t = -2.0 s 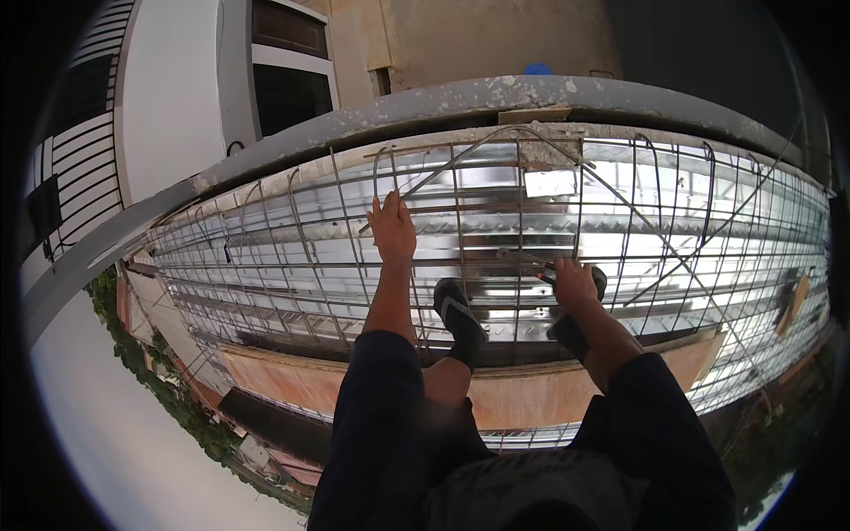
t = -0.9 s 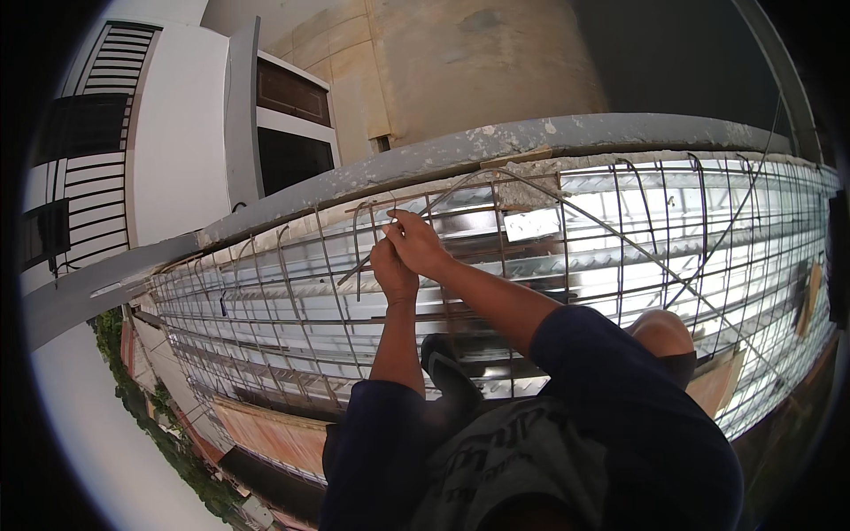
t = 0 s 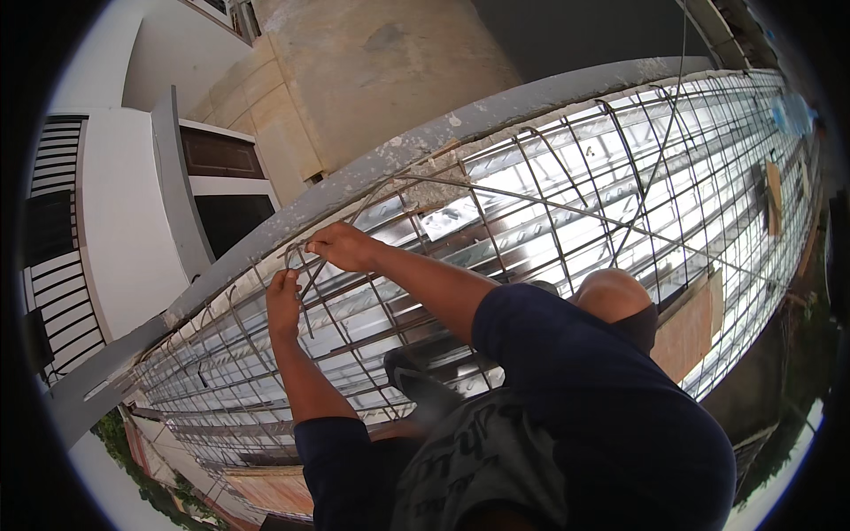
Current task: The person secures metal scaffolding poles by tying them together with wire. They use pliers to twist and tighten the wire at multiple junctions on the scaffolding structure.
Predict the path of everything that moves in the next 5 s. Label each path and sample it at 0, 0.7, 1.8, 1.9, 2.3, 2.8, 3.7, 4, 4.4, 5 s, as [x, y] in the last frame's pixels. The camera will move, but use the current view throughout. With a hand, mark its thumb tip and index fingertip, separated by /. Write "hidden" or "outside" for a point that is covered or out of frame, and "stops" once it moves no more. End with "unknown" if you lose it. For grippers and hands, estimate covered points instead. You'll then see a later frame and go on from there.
thin tie wire: hidden [288, 262] [350, 318] [349, 314] [343, 312] [342, 307] [338, 303] [335, 299] stops
left hand: [287, 273]/[293, 274] [269, 286]/[268, 273] [326, 303]/[320, 305] [326, 301]/[321, 304] [325, 303]/[325, 308] [339, 312]/[324, 306] [325, 299]/[318, 295] stops
right hand: [309, 249]/[313, 255] [307, 259]/[316, 256] [366, 310]/[365, 311] [361, 308]/[360, 308] [350, 307]/[347, 306] [347, 300]/[343, 300] [343, 303]/[340, 301] [341, 304]/[337, 302] stops

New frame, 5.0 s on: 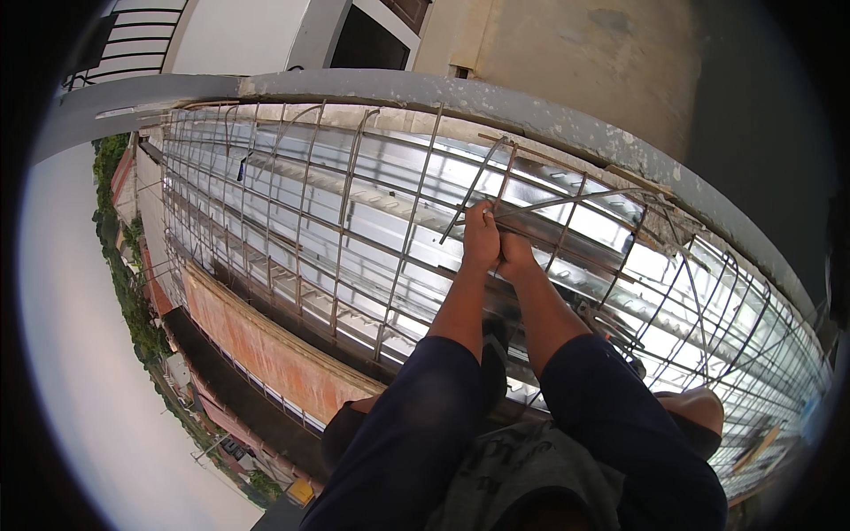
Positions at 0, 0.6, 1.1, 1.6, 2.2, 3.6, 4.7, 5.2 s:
metal pliers with dark handles: [607, 324] [607, 324] hidden hidden hidden [602, 328] [479, 240] [460, 237]
left hand: [488, 212]/[488, 203] [488, 215]/[491, 211] [491, 213]/[494, 208] [492, 213]/[495, 209] [493, 214]/[493, 209] [416, 156]/[414, 150] [541, 229]/[550, 232] [544, 235]/[555, 239]
right hand: [496, 225]/[488, 221] [498, 231]/[498, 237] [504, 215]/[512, 220] [494, 207]/[499, 208] [514, 226]/[518, 225] [603, 326]/[611, 317] [572, 222]/[569, 209] [557, 219]/[557, 213]

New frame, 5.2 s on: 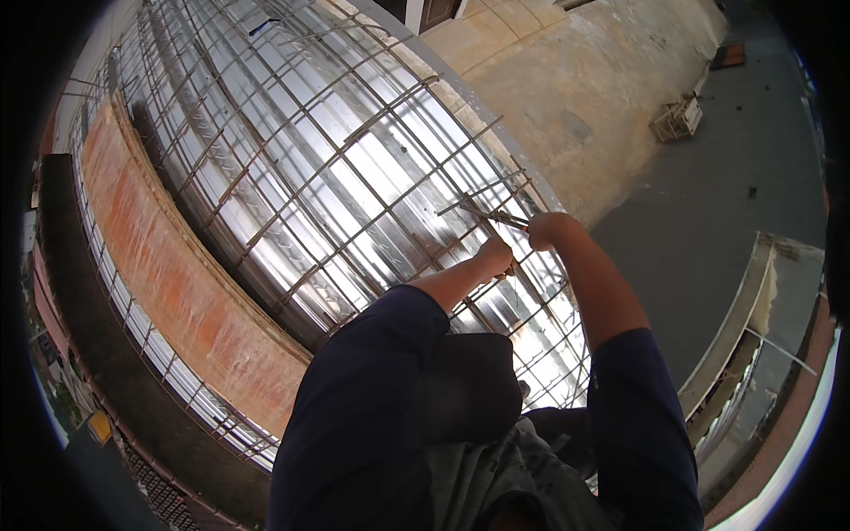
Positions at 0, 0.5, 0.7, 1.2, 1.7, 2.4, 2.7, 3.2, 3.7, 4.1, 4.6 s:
metal pliers with dark handles: [510, 220] [507, 220] [508, 219] [510, 226] [511, 225] [522, 254] [531, 231] [529, 251] [531, 236] [531, 250] [528, 262]
left hand: [510, 253]/[515, 260] [504, 255]/[507, 261] [504, 262]/[503, 263] [499, 268]/[497, 270] [506, 249]/[508, 258] [517, 250]/[523, 244] [525, 238]/[533, 231] [517, 252]/[518, 250] [526, 245]/[533, 234] [516, 258]/[524, 252] [523, 254]/[528, 240]
right hand: [540, 245]/[535, 241] [539, 235]/[535, 235] [541, 237]/[539, 236] [542, 250]/[539, 248] [538, 243]/[535, 242] [535, 271]/[540, 262] [554, 250]/[568, 213] [542, 265]/[543, 263] [540, 250]/[547, 240] [542, 262]/[542, 260] [534, 269]/[538, 268]

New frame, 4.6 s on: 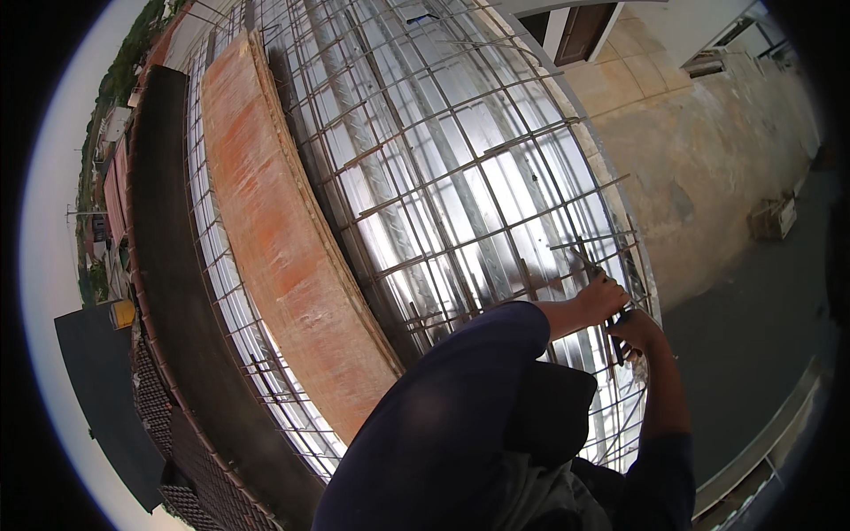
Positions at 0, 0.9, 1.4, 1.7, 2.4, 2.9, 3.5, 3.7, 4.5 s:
metal pliers with dark handles: [615, 320] [621, 299] [617, 317] [618, 315] [623, 311] [626, 304] [620, 317] [616, 319] [623, 306]
right hand: [619, 328]/[622, 329] [637, 312]/[644, 305] [619, 334]/[623, 329] [614, 334]/[623, 331] [628, 329]/[629, 327] [634, 318]/[641, 312] [630, 330]/[634, 326] [616, 336]/[621, 338] [630, 329]/[637, 333]

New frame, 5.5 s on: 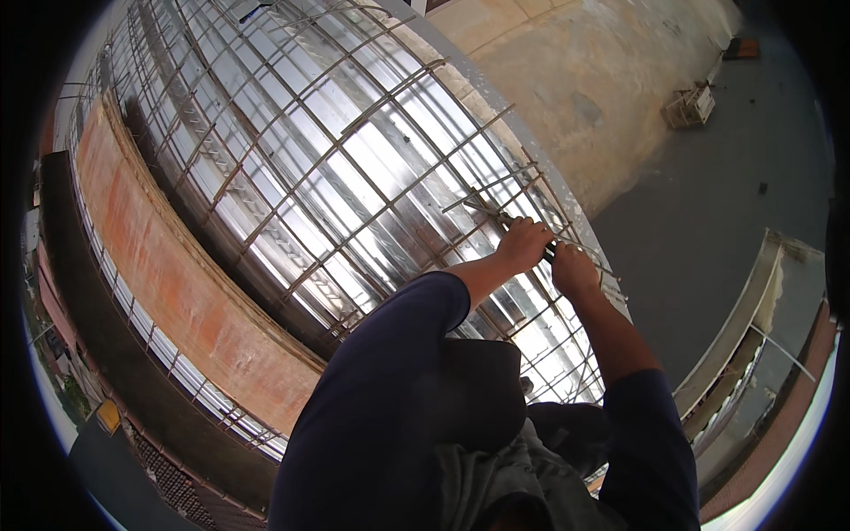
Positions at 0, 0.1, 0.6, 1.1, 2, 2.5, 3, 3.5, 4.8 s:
metal pliers with dark handles: [543, 247] [536, 254] [539, 240] [542, 261] [541, 247] [538, 272] [542, 246] [536, 243] [519, 275]
left hand: [541, 249]/[547, 240] [540, 256]/[548, 240] [547, 251]/[552, 237] [541, 266]/[551, 248] [545, 258]/[549, 240] [543, 271]/[540, 256] [551, 264]/[555, 237] [543, 253]/[553, 238] [506, 270]/[524, 259]
right hand: [560, 260]/[562, 259] [548, 271]/[552, 274] [561, 251]/[566, 244] [543, 280]/[549, 281] [555, 270]/[566, 263] [537, 285]/[541, 298] [557, 270]/[566, 267] [554, 267]/[562, 258] [518, 304]/[513, 310]

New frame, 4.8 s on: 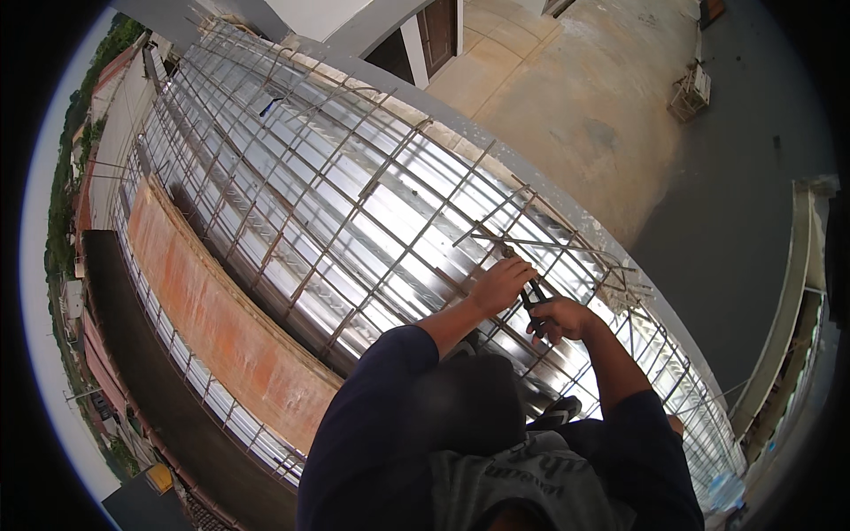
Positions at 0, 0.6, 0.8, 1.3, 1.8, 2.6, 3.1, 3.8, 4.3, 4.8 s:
metal pliers with dark handles: [529, 287] [532, 336] [538, 338] stops
left hand: [517, 286]/[530, 272] [499, 310]/[508, 306] [495, 300]/[501, 297] [567, 279]/[563, 274] [560, 280]/[555, 276] [558, 286]/[552, 286] [553, 271]/[542, 274] [561, 272]/[555, 271] [557, 267]/[551, 266] [576, 277]/[569, 276]
right hand: [532, 312]/[530, 321] [538, 375]/[534, 350] [545, 366]/[552, 339] [576, 301]/[572, 301] [571, 301]/[563, 299] [567, 308]/[562, 304] [564, 318]/[559, 316] [568, 306]/[564, 301] [571, 305]/[566, 302] [603, 322]/[597, 317]

